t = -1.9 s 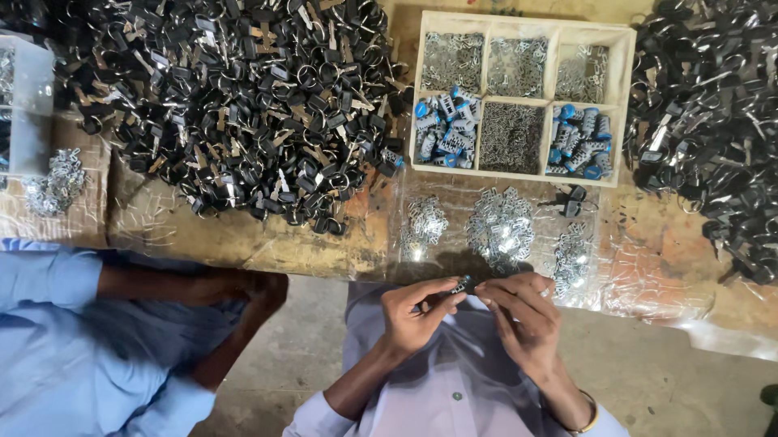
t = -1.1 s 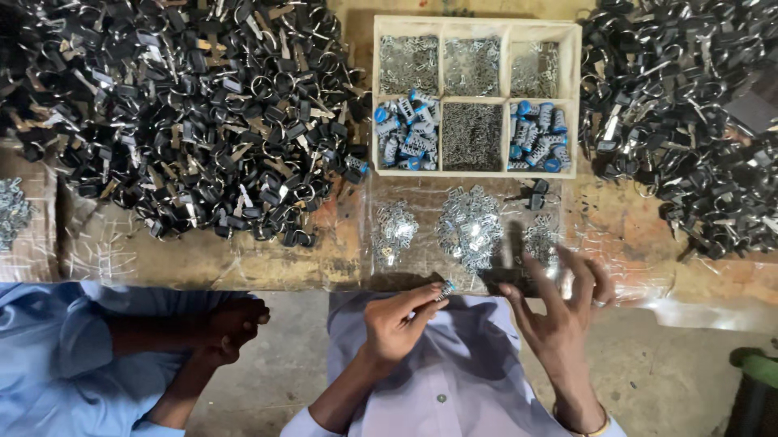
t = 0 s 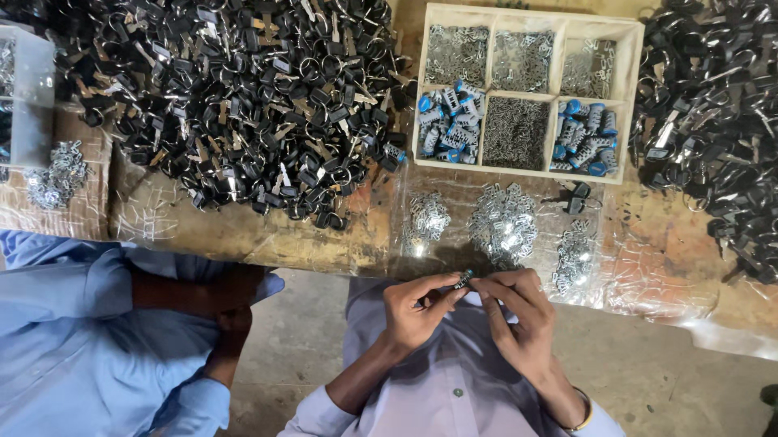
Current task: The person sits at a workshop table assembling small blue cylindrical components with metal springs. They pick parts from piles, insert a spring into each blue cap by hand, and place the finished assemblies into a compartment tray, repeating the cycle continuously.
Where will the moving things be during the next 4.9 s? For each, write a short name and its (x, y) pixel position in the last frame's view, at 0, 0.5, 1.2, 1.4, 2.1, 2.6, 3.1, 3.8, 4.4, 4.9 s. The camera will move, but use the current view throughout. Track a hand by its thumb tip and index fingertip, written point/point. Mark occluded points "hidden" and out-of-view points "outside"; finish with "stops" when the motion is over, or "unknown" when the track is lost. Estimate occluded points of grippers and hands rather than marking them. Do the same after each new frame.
small lock cylinder with blue cap: (463, 280) (451, 274) (489, 274) (527, 275) (702, 244) outside hidden hidden hidden hidden
left hand: (459, 292)/(455, 275) (442, 289)/(439, 271) (475, 296)/(468, 272) (519, 301)/(510, 271) (687, 276)/(674, 236) outside unknown
right hand: (483, 293)/(478, 280) (479, 275)/(489, 255) (522, 308)/(543, 253) (582, 310)/(613, 236) outside unknown

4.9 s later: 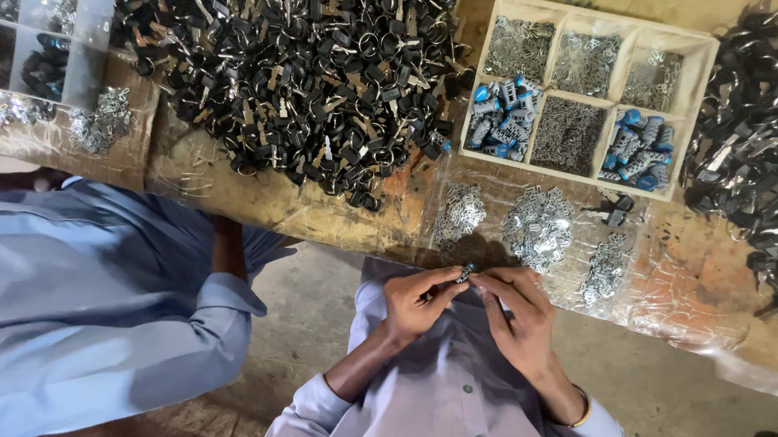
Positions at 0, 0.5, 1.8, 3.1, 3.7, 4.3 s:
small lock cylinder with blue cap: (466, 273) (469, 272) (472, 253) hidden hidden hidden
left hand: (459, 287)/(455, 269) (458, 285)/(461, 275) (461, 248)/(447, 243) (479, 283)/(471, 278) (598, 158)/(595, 139) (608, 154)/(624, 133)
right hand: (482, 289)/(478, 277) (475, 292)/(483, 277) (484, 258)/(489, 253) (663, 157)/(684, 120) (710, 199)/(705, 182) (578, 224)/(573, 202)

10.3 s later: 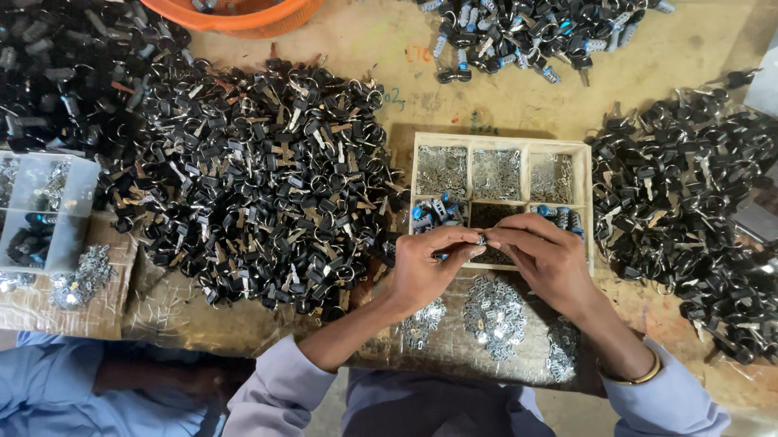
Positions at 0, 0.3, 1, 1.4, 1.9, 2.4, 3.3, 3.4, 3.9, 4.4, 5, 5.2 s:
small lock cylinder with blue cap: (479, 240) (481, 238) (484, 239) (486, 238) (486, 236) (484, 234) (402, 315) (403, 330) (419, 365) (425, 369) (429, 369) (435, 366)
left hand: (475, 248)/(475, 234) (475, 246)/(475, 232) (473, 246)/(475, 233) (474, 248)/(475, 232) (476, 246)/(476, 232) (475, 243)/(474, 230) (398, 327)/(387, 310) (396, 343)/(388, 320) (416, 375)/(410, 359) (421, 380)/(417, 363) (426, 379)/(421, 364) (432, 377)/(427, 361)
right hand: (497, 244)/(492, 231) (497, 241)/(492, 226) (499, 242)/(489, 229) (503, 238)/(492, 229) (503, 237)/(493, 229) (556, 233)/(547, 211) (439, 352)/(437, 320) (444, 355)/(443, 328) (445, 371)/(453, 330) (454, 376)/(464, 336) (482, 372)/(473, 362) (526, 287)/(521, 280)

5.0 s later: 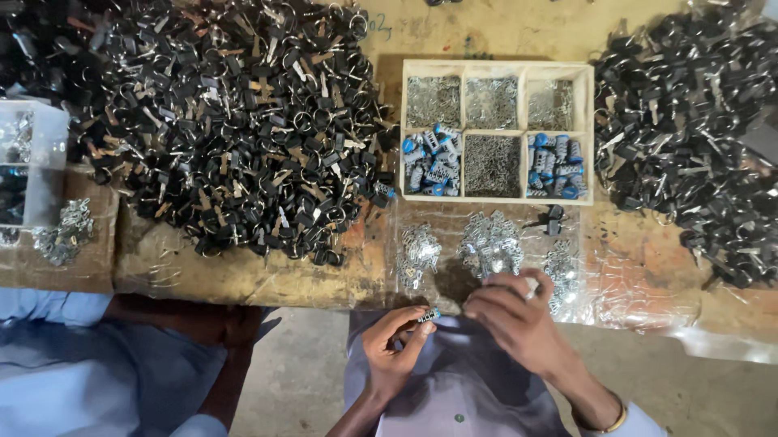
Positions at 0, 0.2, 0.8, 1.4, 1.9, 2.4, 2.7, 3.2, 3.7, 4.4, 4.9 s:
small lock cylinder with blue cap: (428, 316) (433, 313) (438, 313) (442, 312) (444, 311) (450, 308) (456, 310) (444, 313) stops
left hand: (425, 326)/(420, 312) (431, 323)/(426, 309) (436, 324)/(429, 310) (439, 323)/(432, 311) (442, 322)/(435, 308) (446, 320)/(441, 304) (449, 324)/(447, 314) (441, 328)/(436, 313) (441, 328)/(435, 313) (441, 327)/(434, 314) (444, 324)/(438, 309)
right hand: (480, 316)/(471, 306) (525, 227)/(519, 219) (541, 187)/(535, 175) (535, 180)/(529, 168) (534, 237)/(530, 232) (467, 315)/(472, 298) (469, 326)/(469, 312) (489, 324)/(500, 301) (492, 331)/(507, 311) (508, 341)/(506, 330) (481, 321)/(482, 309)

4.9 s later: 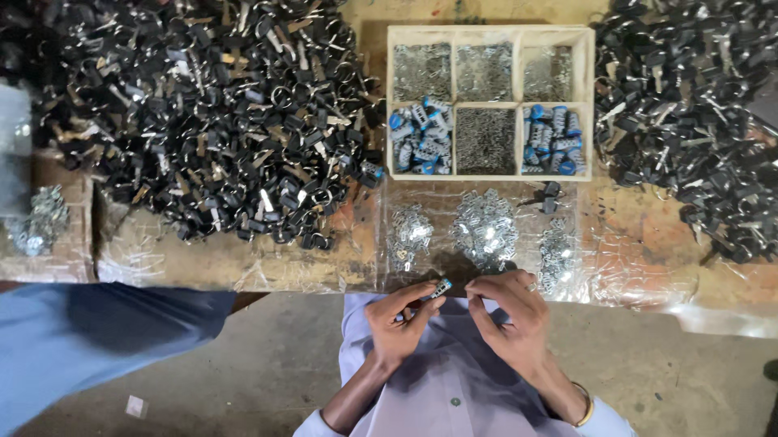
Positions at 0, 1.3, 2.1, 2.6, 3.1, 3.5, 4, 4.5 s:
small lock cylinder with blue cap: (440, 289) (449, 289) (455, 291) (464, 305) (440, 293) (437, 288) (447, 284) (414, 285)
left hand: (437, 301)/(431, 286) (443, 303)/(436, 290) (446, 304)/(443, 292) (453, 315)/(453, 304) (431, 307)/(429, 293) (428, 301)/(427, 285) (441, 296)/(436, 282) (408, 298)/(404, 288)
right hand: (474, 298)/(475, 285) (497, 288)/(495, 279) (465, 304)/(477, 287) (520, 300)/(529, 287) (504, 309)/(526, 282) (512, 312)/(510, 296) (467, 292)/(463, 283) (435, 302)/(435, 279)

